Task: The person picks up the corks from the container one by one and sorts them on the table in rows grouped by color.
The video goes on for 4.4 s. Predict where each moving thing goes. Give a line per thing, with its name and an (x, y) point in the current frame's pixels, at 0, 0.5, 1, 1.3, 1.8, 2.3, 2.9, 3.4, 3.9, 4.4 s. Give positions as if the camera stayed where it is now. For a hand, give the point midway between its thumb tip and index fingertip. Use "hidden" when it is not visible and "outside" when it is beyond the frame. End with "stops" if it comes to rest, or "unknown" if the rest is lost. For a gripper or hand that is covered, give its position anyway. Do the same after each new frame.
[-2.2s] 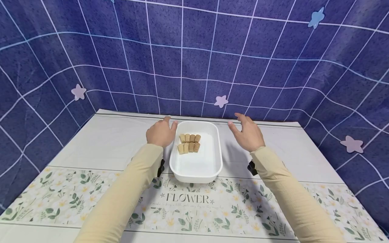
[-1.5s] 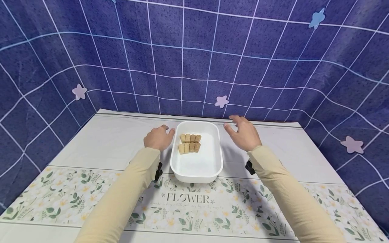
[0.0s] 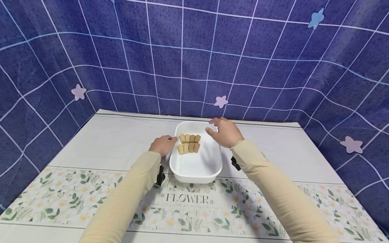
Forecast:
right hand: (204, 125) (200, 127) (197, 130) (196, 133) (195, 139) (193, 142) (194, 147) stops

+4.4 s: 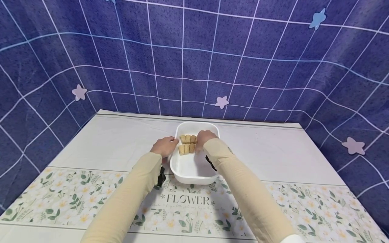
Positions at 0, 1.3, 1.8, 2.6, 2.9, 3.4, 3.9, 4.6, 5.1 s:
brown cork: (196, 146) (203, 131) (210, 128) (229, 131) (231, 133) (233, 141) (229, 144) stops
right hand: (194, 150) (201, 135) (208, 130) (226, 133) (229, 135) (231, 144) (227, 146) stops

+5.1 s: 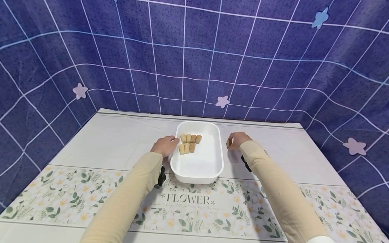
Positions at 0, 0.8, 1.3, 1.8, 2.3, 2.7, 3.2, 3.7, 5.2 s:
right hand: (226, 146) (226, 148) (226, 147) (226, 141) (224, 136) (222, 133) (217, 129) (211, 129) (191, 140)

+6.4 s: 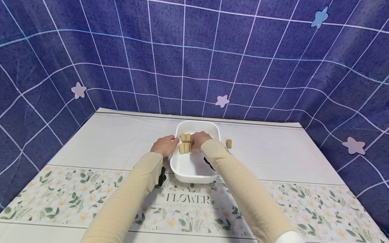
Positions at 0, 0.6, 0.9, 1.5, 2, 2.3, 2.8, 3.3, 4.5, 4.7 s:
brown cork: (191, 147) (191, 147) (191, 146) (192, 140) (194, 137) (197, 133) (200, 129) (206, 126) (233, 131) (236, 134)
right hand: (190, 150) (189, 150) (190, 150) (191, 143) (192, 139) (193, 138) (196, 134) (203, 128) (228, 134) (231, 136)

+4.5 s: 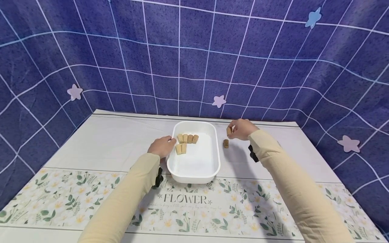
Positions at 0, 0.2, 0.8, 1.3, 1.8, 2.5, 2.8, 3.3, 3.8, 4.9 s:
brown cork: (229, 131) (232, 134) (237, 140) (235, 143) stops
right hand: (225, 134) (228, 136) (233, 142) (232, 145) (232, 147) (233, 147) (232, 146) (233, 146) (233, 146) (226, 133)

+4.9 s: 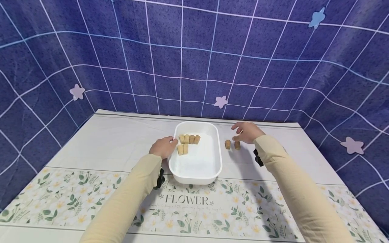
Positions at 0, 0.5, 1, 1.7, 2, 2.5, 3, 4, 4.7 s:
right hand: (228, 134) (220, 130) (207, 131) (195, 134) (190, 137) (185, 143) (183, 149) stops

